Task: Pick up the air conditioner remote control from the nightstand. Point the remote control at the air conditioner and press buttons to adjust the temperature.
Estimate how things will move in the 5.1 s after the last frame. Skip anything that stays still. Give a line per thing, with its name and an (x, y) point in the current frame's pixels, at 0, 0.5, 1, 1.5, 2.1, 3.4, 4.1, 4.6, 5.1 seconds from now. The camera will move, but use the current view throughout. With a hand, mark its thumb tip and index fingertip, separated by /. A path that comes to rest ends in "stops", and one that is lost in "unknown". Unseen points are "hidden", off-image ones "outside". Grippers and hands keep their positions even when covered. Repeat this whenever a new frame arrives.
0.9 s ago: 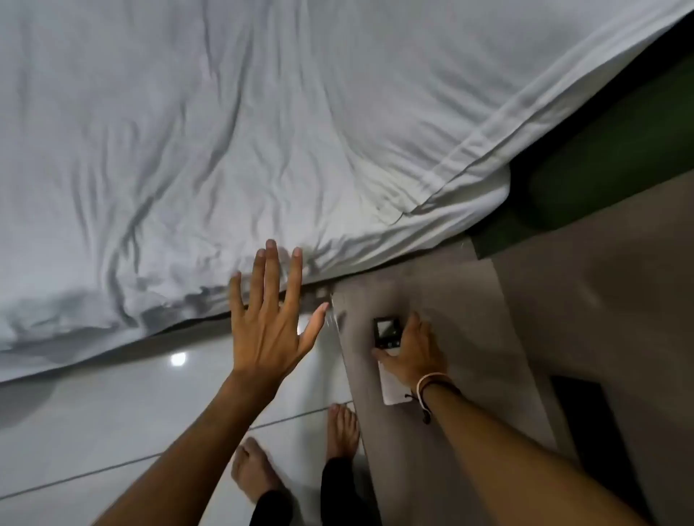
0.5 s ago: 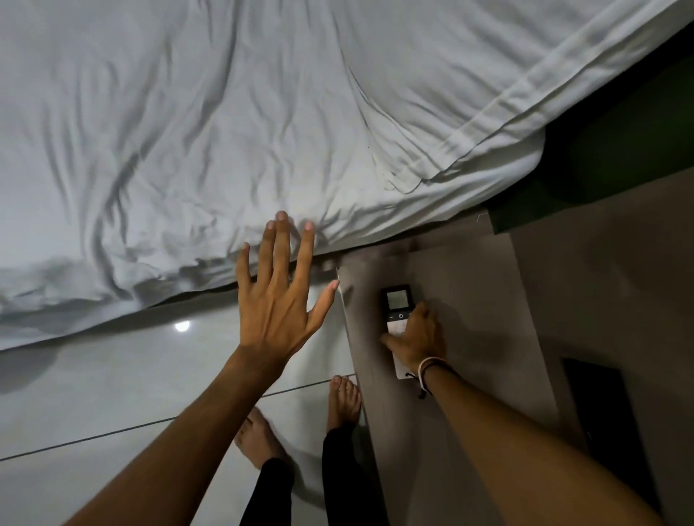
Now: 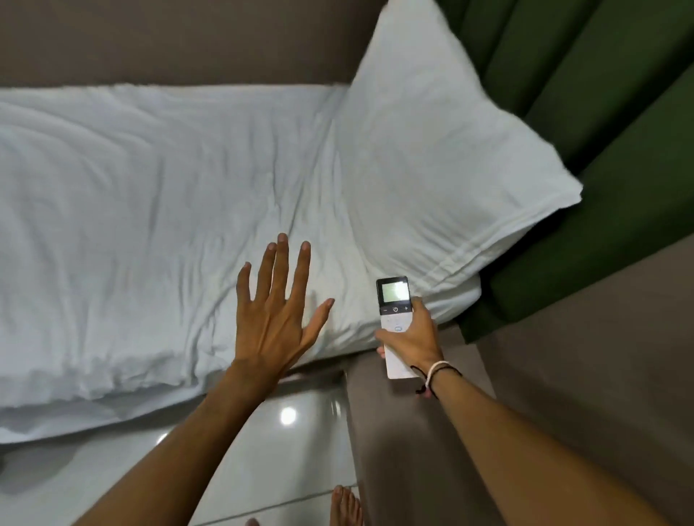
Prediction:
white air conditioner remote control: (398, 328) outside hidden hidden hidden hidden hidden hidden hidden
left hand: (324, 296)/(298, 245) outside unknown
right hand: (378, 339)/(394, 315) outside unknown

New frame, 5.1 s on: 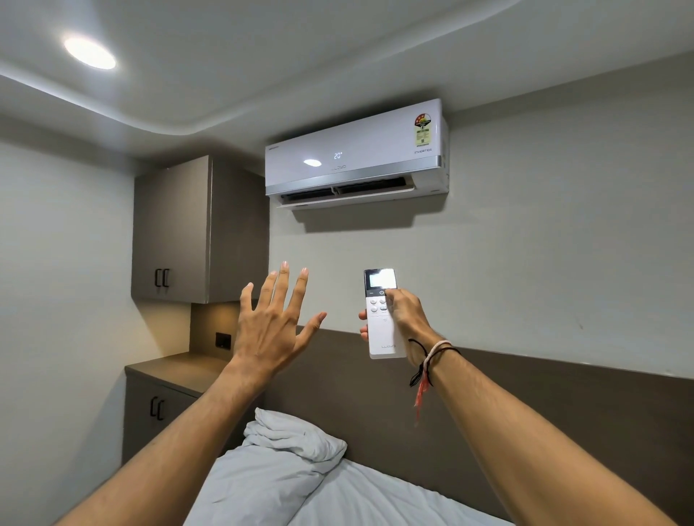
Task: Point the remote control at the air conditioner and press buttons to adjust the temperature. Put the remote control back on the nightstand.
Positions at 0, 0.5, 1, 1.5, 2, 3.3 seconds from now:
white air conditioner remote control: (384, 313) (383, 314) (389, 314) (402, 319) (520, 378) hidden
left hand: (325, 310)/(302, 277) (323, 312)/(300, 280) (319, 312)/(297, 276) (329, 316)/(304, 288) (441, 373)/(416, 332) outside
right hand: (386, 296)/(376, 302) (388, 297)/(376, 301) (359, 312)/(377, 308) (379, 311)/(407, 299) (491, 365)/(516, 359) outside

